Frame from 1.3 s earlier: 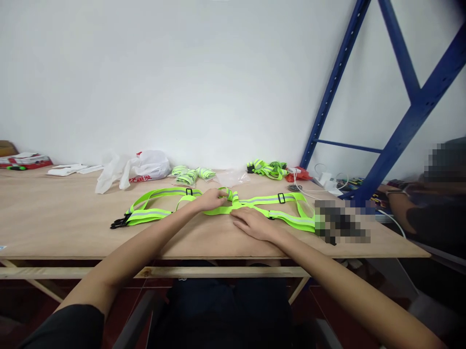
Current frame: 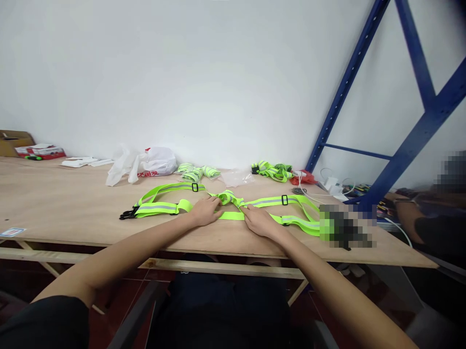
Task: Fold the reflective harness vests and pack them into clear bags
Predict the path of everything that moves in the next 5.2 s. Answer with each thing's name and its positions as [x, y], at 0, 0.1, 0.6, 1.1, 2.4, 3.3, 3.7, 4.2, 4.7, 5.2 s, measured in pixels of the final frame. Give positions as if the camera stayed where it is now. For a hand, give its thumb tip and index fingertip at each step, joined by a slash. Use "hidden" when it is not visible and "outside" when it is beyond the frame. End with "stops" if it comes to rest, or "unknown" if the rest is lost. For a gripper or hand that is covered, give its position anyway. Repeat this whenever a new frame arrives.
neon green reflective harness vest: [230, 206] [230, 204] [232, 201] [231, 199] [232, 196] [237, 200] [241, 204] [235, 201] [234, 198] [233, 198]
left hand: [223, 211]/[221, 207] [222, 211]/[222, 206] [222, 199]/[223, 200] [221, 201]/[223, 197] [240, 217]/[244, 214] [250, 240]/[258, 222] [241, 213]/[246, 201] [247, 231]/[250, 214] [246, 230]/[246, 207] [247, 230]/[242, 210]
right hand: [246, 214]/[241, 211] [246, 213]/[239, 207] [244, 204]/[241, 198] [243, 204]/[240, 197] [244, 201]/[243, 200] [254, 187]/[253, 189] [252, 197]/[244, 191] [244, 199]/[243, 199] [245, 194]/[243, 193] [246, 192]/[246, 193]

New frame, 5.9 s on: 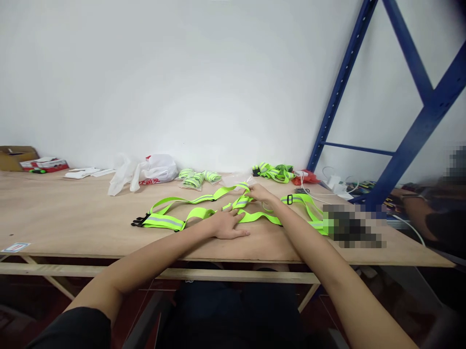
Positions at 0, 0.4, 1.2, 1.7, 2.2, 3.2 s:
left hand: [251, 234]/[246, 215] [251, 234]/[247, 215] [251, 235]/[248, 215] [251, 235]/[247, 216] [249, 222]/[243, 214] [230, 201]/[230, 203]
right hand: [242, 194]/[244, 195] [240, 188]/[237, 188] [255, 193]/[252, 190] [254, 184]/[252, 184] [248, 197]/[252, 196] [255, 196]/[252, 196]

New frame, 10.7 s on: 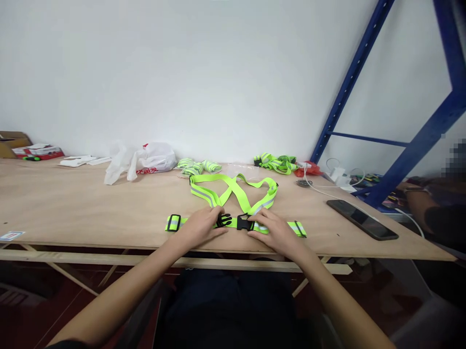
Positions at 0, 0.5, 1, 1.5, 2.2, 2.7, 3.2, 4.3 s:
neon green reflective harness vest: [233, 199] [235, 203] [239, 203] [238, 208] [239, 208] [239, 209] [239, 212] [240, 205]
left hand: [226, 229]/[225, 219] [221, 231]/[225, 221] [224, 224]/[223, 211] [229, 231]/[230, 217] [230, 237]/[231, 225] [231, 242]/[232, 223] [183, 235]/[189, 222] [187, 217]/[187, 214]
right hand: [250, 229]/[247, 223] [257, 232]/[254, 219] [265, 231]/[264, 221] [265, 232]/[265, 221] [256, 239]/[256, 229] [258, 240]/[255, 219] [301, 244]/[291, 228] [307, 225]/[297, 215]

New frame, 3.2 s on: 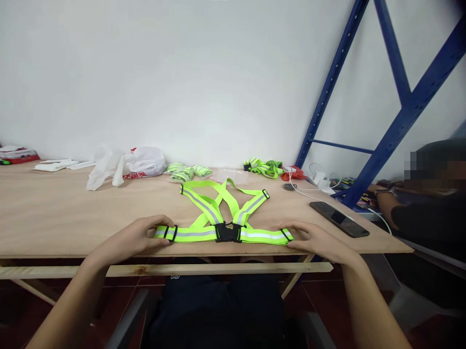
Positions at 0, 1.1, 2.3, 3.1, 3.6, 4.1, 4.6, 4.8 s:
left hand: [171, 240]/[177, 226] [176, 222]/[175, 219] unknown
right hand: [285, 244]/[276, 229] [290, 225]/[282, 216] [281, 235]/[273, 231] [281, 234]/[275, 232] [282, 234]/[275, 231] [282, 234]/[274, 230] [282, 235]/[275, 224] [282, 217]/[276, 209]

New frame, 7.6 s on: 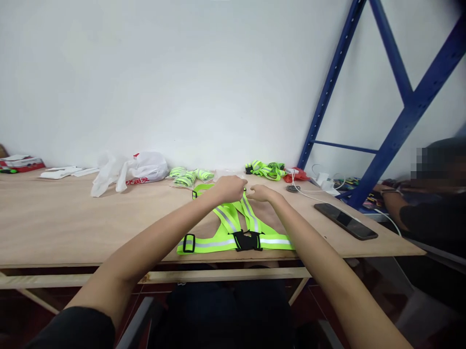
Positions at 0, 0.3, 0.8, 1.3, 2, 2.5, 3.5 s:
left hand: [241, 188]/[244, 186] [240, 194]/[249, 188] [247, 171]/[252, 169] [242, 174]/[246, 172] [231, 193]/[226, 197] [242, 203]/[241, 197] [208, 170]/[208, 163]
right hand: [246, 192]/[248, 189] [250, 238]/[243, 222] [248, 257]/[247, 248] [250, 256]/[246, 249] [253, 256]/[246, 244] stops

